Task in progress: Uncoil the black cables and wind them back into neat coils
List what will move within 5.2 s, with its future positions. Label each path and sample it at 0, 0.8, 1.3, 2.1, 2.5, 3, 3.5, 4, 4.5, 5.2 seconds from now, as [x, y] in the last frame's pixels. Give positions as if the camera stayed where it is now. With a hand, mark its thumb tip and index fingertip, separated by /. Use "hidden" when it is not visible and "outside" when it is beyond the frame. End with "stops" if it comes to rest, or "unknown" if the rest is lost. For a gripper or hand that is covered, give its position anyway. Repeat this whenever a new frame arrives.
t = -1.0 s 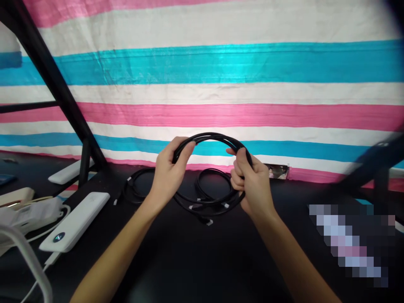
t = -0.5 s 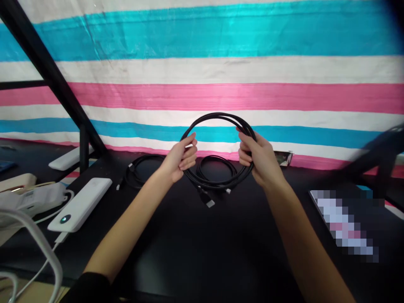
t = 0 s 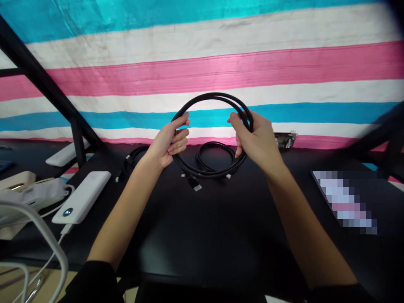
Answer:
black HDMI cable: [213, 136] [218, 146] [221, 155] stops
small black phone playing video: [284, 141] [284, 141] [279, 140] [274, 140] [275, 140] [276, 140] [277, 140] [284, 141] [282, 140] [283, 138]
left hand: [189, 114]/[189, 126] [209, 150]/[207, 159] [210, 145]/[210, 146] [202, 131]/[204, 133] [202, 131]/[203, 135] [198, 126]/[204, 135] [196, 123]/[203, 134] [198, 123]/[204, 135] stops
right hand: [229, 113]/[229, 122] [235, 143]/[231, 141] unknown

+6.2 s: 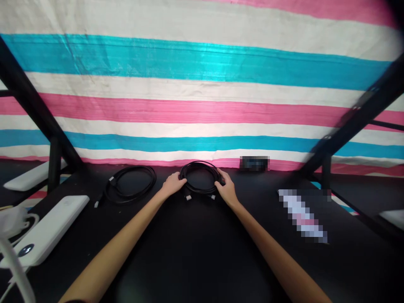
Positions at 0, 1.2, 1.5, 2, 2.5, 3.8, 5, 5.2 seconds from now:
black HDMI cable: [130, 183] [130, 183] [130, 183] [130, 183] [130, 183] [128, 184] [129, 174] [140, 170]
left hand: [185, 180]/[184, 178] [184, 174]/[185, 183] [187, 177]/[186, 184] [187, 177]/[185, 182] [185, 178]/[184, 181] [160, 176]/[151, 168] [152, 161]/[146, 155] [144, 146]/[138, 140]

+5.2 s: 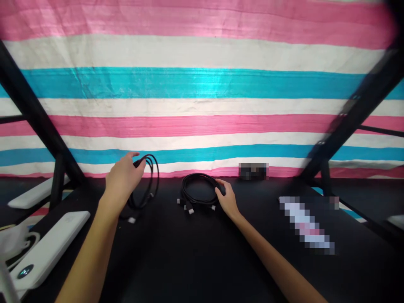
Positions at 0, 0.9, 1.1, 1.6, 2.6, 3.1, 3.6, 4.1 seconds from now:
black HDMI cable: [140, 183] [178, 190] [183, 187] [186, 175] [203, 145] [203, 150] [207, 174] [203, 177]
left hand: [144, 160]/[138, 155] [171, 155]/[177, 155] [168, 155]/[168, 149] [113, 133]/[116, 130] unknown
right hand: [218, 188]/[217, 181] [197, 158]/[187, 156] [204, 155]/[197, 157] [232, 139]/[216, 156] [309, 146]/[283, 139] [324, 152]/[301, 158] unknown

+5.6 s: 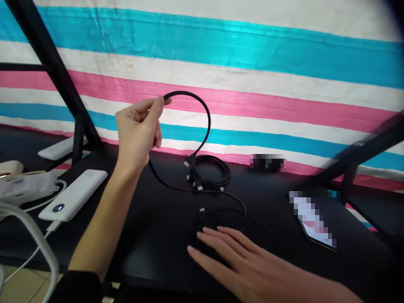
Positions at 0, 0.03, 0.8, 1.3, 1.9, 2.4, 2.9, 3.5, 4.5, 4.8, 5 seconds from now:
black HDMI cable: [189, 173] [189, 173] [207, 186] [217, 187] [196, 131] [216, 132] [207, 159] [194, 148] [213, 141] [217, 138] [216, 137]
left hand: [166, 97]/[173, 102] [165, 97]/[172, 102] [219, 139]/[226, 149] [238, 168]/[233, 156] [167, 100]/[163, 111] [196, 129]/[196, 152] [203, 133]/[197, 149] [170, 102]/[151, 130] [172, 107]/[170, 143] [192, 125]/[185, 155] [190, 128]/[186, 156]
right hand: [230, 285]/[193, 254] [229, 283]/[195, 250] [212, 140]/[212, 132] [218, 153]/[221, 151] [237, 123]/[224, 135] [251, 130]/[256, 161] [233, 134]/[234, 125] [235, 133]/[228, 141] [256, 136]/[263, 159] [255, 139]/[260, 160] [252, 141]/[256, 162]

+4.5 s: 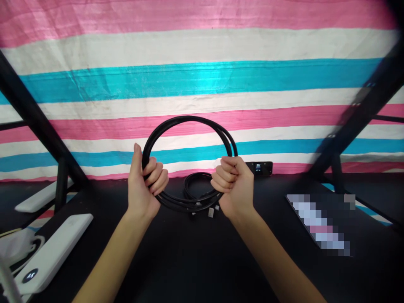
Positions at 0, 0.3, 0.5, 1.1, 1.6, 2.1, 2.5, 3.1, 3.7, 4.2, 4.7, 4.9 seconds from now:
black HDMI cable: [190, 164] [195, 160] [194, 159] [203, 152] [204, 150] [204, 164] [204, 179] [205, 184] stops
left hand: [140, 144]/[144, 177] [164, 155]/[162, 186] [164, 158]/[163, 187] [192, 173]/[202, 187] [197, 177]/[202, 178] [195, 175]/[196, 179] [197, 186]/[188, 182] [198, 188]/[187, 184] [193, 186]/[189, 190] [181, 174]/[175, 172] [171, 197]/[164, 201] [172, 197]/[164, 197]
right hand: [222, 157]/[237, 175] [223, 158]/[236, 176] [222, 160]/[233, 179] [229, 158]/[238, 178] [231, 152]/[242, 170] [224, 145]/[232, 155] [218, 177]/[219, 182] [220, 182]/[219, 181] [219, 184]/[217, 179] [218, 177]/[223, 183] [232, 193]/[235, 195] [232, 196]/[234, 194]

